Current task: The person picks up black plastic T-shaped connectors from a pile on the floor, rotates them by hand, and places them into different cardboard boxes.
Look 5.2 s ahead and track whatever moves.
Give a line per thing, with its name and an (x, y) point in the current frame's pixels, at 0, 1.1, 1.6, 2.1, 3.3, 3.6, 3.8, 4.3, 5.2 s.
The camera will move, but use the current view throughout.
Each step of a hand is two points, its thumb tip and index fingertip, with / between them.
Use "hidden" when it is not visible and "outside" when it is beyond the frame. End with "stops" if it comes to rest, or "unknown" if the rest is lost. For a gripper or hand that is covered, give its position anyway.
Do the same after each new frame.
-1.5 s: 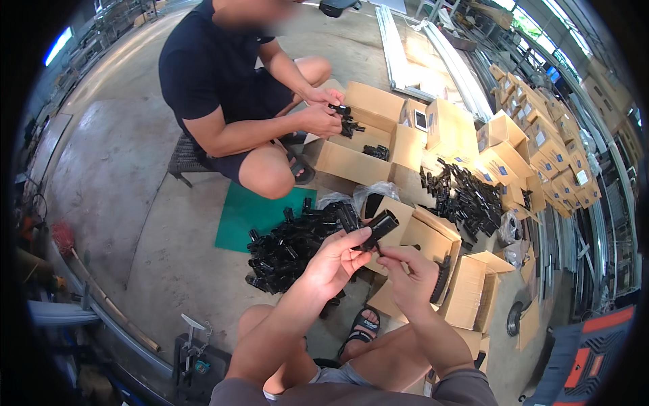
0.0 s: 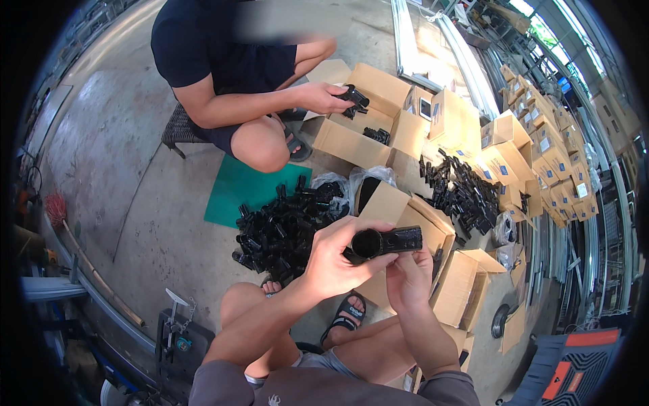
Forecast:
black plastic connector: (383, 243) (379, 249) (375, 257) (372, 253) (372, 251) (377, 251) (370, 250) (264, 219) (287, 214)
left hand: (387, 256)/(383, 227) (375, 263)/(388, 225) (373, 246)/(382, 238) (373, 240)/(377, 230) (372, 234)/(376, 227) (374, 238)/(376, 228) (368, 235)/(372, 227) (249, 202)/(260, 203) (270, 199)/(285, 200)
right hand: (401, 247)/(406, 234) (403, 236)/(400, 227) (389, 246)/(393, 227) (388, 240)/(396, 228) (394, 240)/(397, 230) (396, 238)/(397, 232) (389, 236)/(390, 231) (344, 213)/(342, 212) (332, 200)/(331, 201)

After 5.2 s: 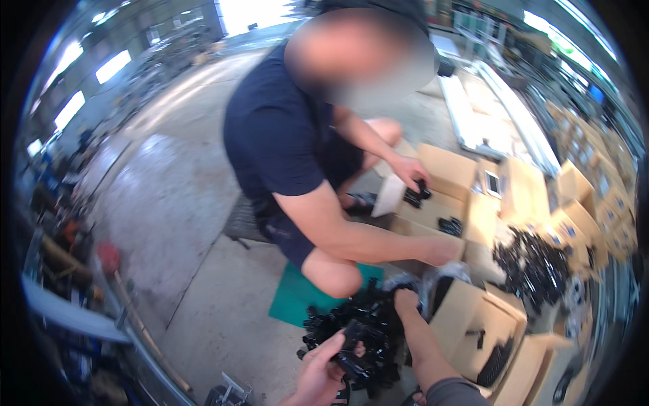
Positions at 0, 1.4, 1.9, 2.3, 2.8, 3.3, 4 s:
black plastic connector: (357, 350) (353, 345) (391, 368) (407, 386) (417, 384) (426, 377) (391, 376)
left hand: (339, 337)/(354, 334) (337, 336)/(349, 327) (374, 360)/(385, 341) (400, 384)/(397, 360) (409, 384)/(404, 360) (415, 380)/(411, 358) (381, 380)/(381, 357)
right hand: (400, 296)/(399, 297) (404, 297)/(405, 295) (419, 374)/(418, 364) (414, 391)/(417, 381) (424, 388)/(425, 379) (432, 387)/(430, 376) (400, 385)/(398, 374)

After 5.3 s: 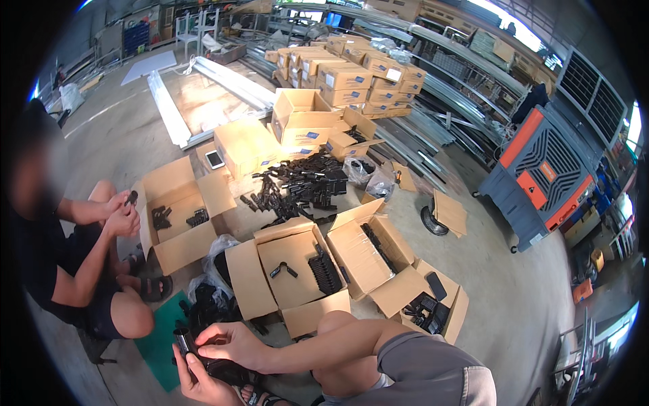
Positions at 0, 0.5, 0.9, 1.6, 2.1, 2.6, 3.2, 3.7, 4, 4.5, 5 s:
black plastic connector: (195, 351) (195, 356) (205, 346) (207, 343) (204, 343) (207, 343) (206, 342) (207, 341) (207, 341) (208, 343) (202, 344)
left hand: (186, 357)/(178, 342) (189, 358)/(177, 345) (206, 350)/(188, 342) (209, 350)/(189, 341) (207, 352)/(187, 343) (211, 351)/(190, 342) (211, 350)/(189, 341) (211, 350)/(190, 340) (212, 350)/(191, 341) (214, 352)/(193, 342) (204, 352)/(180, 336)
right hand: (203, 352)/(198, 344) (199, 350)/(198, 347) (215, 346)/(210, 340) (218, 341)/(216, 340) (219, 347)/(215, 342) (218, 345)/(216, 343) (217, 343)/(214, 340) (219, 345)/(216, 341) (220, 347)/(216, 341) (219, 344)/(216, 344) (223, 354)/(213, 341)

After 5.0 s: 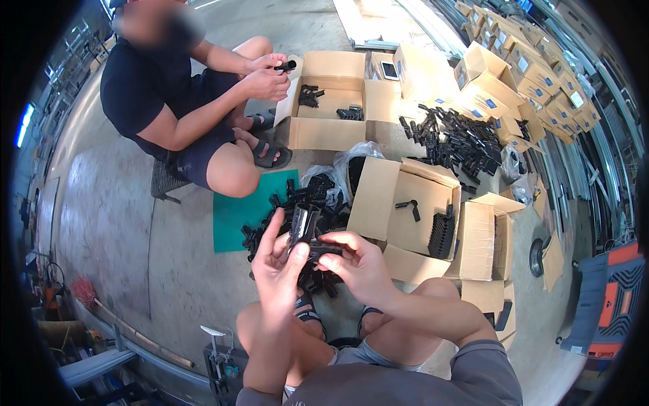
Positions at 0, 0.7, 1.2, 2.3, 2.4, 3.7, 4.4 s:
black plastic connector: (309, 239) (282, 249) (282, 235) (299, 240) (302, 243) (314, 249) (320, 253)
small black bolt: hidden hidden hidden (338, 246) (340, 248) (339, 263) (340, 267)
left hand: (308, 249)/(287, 218) (286, 254)/(283, 239) (284, 234)/(284, 230) (311, 249)/(298, 232) (314, 252)/(301, 235) (313, 252)/(315, 241) (331, 266)/(319, 247)
right hand: (325, 260)/(322, 241) (360, 175)/(360, 172) (359, 182)/(357, 178) (341, 252)/(342, 233) (342, 254)/(346, 234) (352, 268)/(351, 261) (348, 269)/(353, 262)

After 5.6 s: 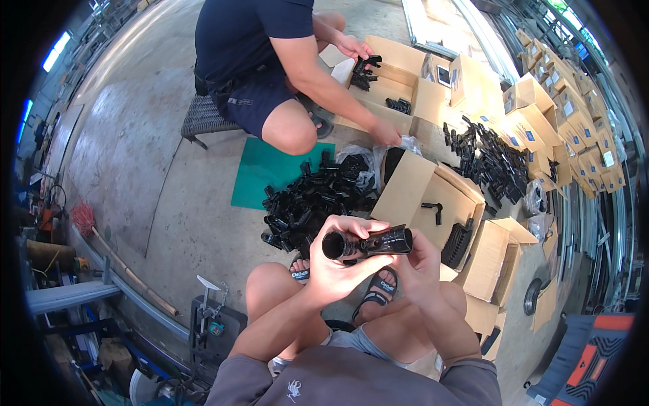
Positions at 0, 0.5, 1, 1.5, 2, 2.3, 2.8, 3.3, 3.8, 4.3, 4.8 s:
black plastic connector: (367, 244) (371, 244) (377, 245) (380, 246) (379, 247) (372, 247) (377, 248) (378, 251) (374, 247) (376, 250) (293, 208)
left hand: (390, 260)/(364, 236) (392, 261)/(369, 236) (380, 249)/(378, 232) (365, 232)/(381, 229) (372, 230)/(377, 228) (369, 229)/(373, 228) (369, 232)/(375, 228) (372, 236)/(375, 232) (365, 229)/(372, 228) (369, 237)/(372, 233) (280, 193)/(288, 193)
right hand: (391, 250)/(389, 239) (392, 251)/(390, 244) (403, 234)/(385, 235) (394, 238)/(390, 233) (393, 235)/(403, 218) (392, 242)/(396, 234) (395, 250)/(400, 242) (396, 246)/(399, 238) (395, 247)/(398, 240) (392, 246)/(397, 234) (388, 168)/(388, 164)

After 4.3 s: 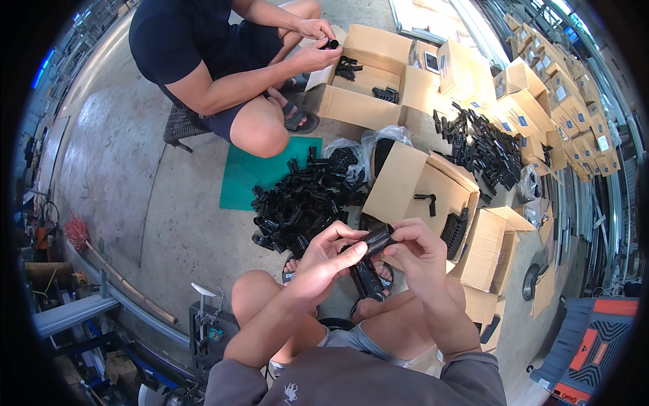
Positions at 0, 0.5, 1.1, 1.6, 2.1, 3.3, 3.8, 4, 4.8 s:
black plastic connector: (368, 254) (278, 215) (286, 209) (298, 204) (311, 212) (341, 218) (354, 217) stops
left hand: (361, 241)/(363, 236) (262, 200)/(272, 199) (275, 201)/(278, 196) (283, 193)/(287, 191) (296, 191)/(302, 194) (335, 207)/(331, 199) (350, 215)/(339, 203) stops
right hand: (385, 249)/(390, 236) (378, 162)/(377, 158) (339, 168)/(342, 166) (347, 168)/(349, 165) (382, 165)/(374, 161) (361, 228)/(358, 214) (367, 222)/(362, 212) stops

